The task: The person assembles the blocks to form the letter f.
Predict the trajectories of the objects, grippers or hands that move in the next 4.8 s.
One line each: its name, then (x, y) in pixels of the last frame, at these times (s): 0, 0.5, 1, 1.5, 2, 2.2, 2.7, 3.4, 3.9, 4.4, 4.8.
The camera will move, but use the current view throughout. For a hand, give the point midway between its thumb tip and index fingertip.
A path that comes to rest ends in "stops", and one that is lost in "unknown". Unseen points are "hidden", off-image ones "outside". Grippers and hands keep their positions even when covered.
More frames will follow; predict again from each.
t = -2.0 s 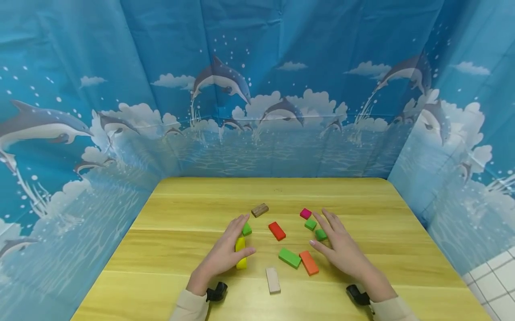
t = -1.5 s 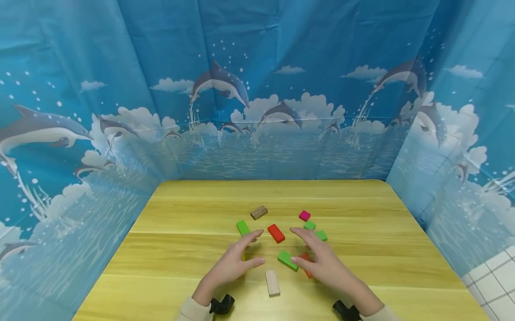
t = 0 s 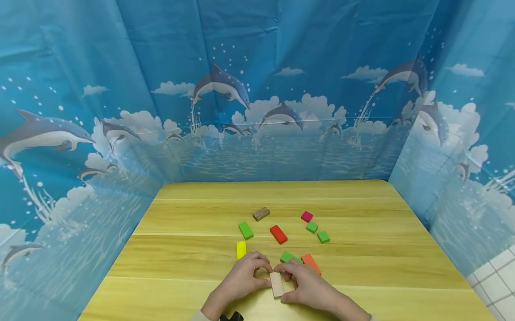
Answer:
long yellow block: (241, 253) (241, 253) (241, 253) (241, 253) (241, 253) (241, 253) (243, 256) (245, 255) (255, 254) (266, 255) (274, 254)
left hand: (281, 279) (284, 280) (285, 281) (283, 279) (267, 259) (258, 254) (251, 255) (254, 255) (263, 253) (274, 253) (282, 253)

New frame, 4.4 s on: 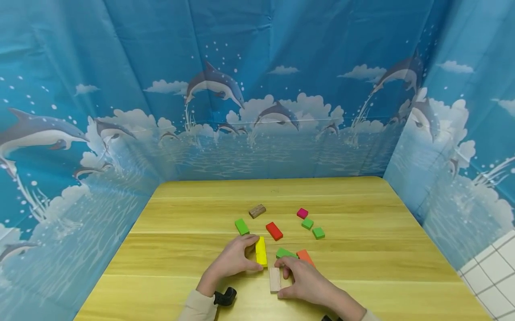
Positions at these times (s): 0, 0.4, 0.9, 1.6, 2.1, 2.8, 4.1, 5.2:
long yellow block: (262, 252) (269, 252) (271, 253) stops
green rectangular block: (286, 255) (286, 255) (286, 255) (286, 255) (286, 255) (287, 256) (286, 248) (278, 235)
left hand: (270, 251) (277, 251) stops
right hand: (284, 282) (285, 282) (285, 281) (286, 281) (291, 259) (292, 251) (292, 246) (283, 230)

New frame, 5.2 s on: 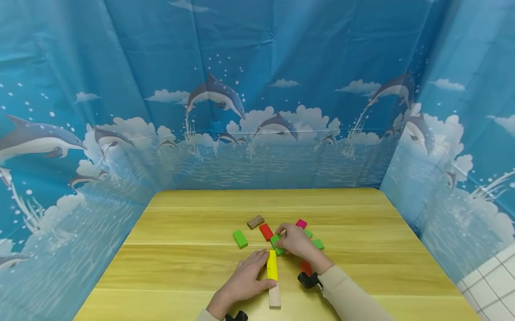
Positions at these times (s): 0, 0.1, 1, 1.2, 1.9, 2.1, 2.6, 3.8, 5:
left hand: (281, 265) (280, 264) (281, 265) (280, 264) (281, 264) (282, 266) (282, 267) (253, 232) (252, 233)

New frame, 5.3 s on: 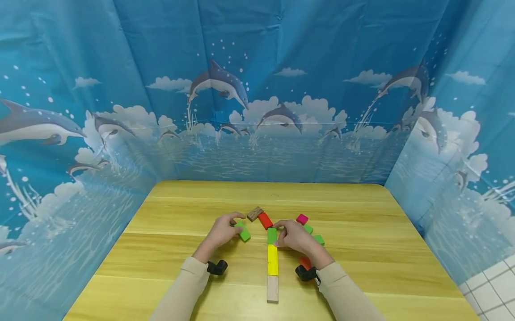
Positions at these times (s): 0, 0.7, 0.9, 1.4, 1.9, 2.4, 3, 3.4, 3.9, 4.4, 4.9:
green rectangular block: (242, 232) (253, 229) (256, 229) stops
left hand: (252, 223) (260, 225) (262, 225) (265, 227) (267, 228) (266, 225) (282, 242) (286, 254) unknown
right hand: (281, 236) (281, 235) (281, 235) (282, 236) (282, 236) (283, 235) (299, 242) (308, 261) (312, 272) (309, 269) (307, 260)

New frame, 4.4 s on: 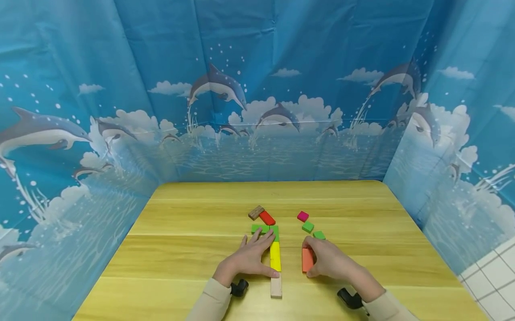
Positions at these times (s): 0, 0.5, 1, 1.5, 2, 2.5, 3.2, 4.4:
orange block: (307, 259) (306, 255) (300, 245) (293, 236) (289, 227) (289, 225) (289, 229) (288, 230)
right hand: (311, 263) (308, 255) (304, 245) (295, 235) (291, 225) (292, 224) (295, 231) (288, 217)

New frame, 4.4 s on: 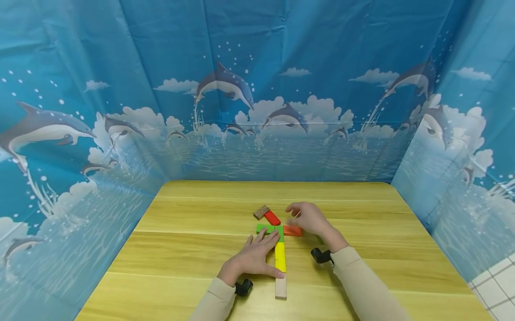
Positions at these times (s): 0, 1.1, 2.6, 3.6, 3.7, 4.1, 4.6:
right hand: (294, 217) (278, 218) (284, 214) (284, 213) (284, 211) (277, 206) (271, 205)

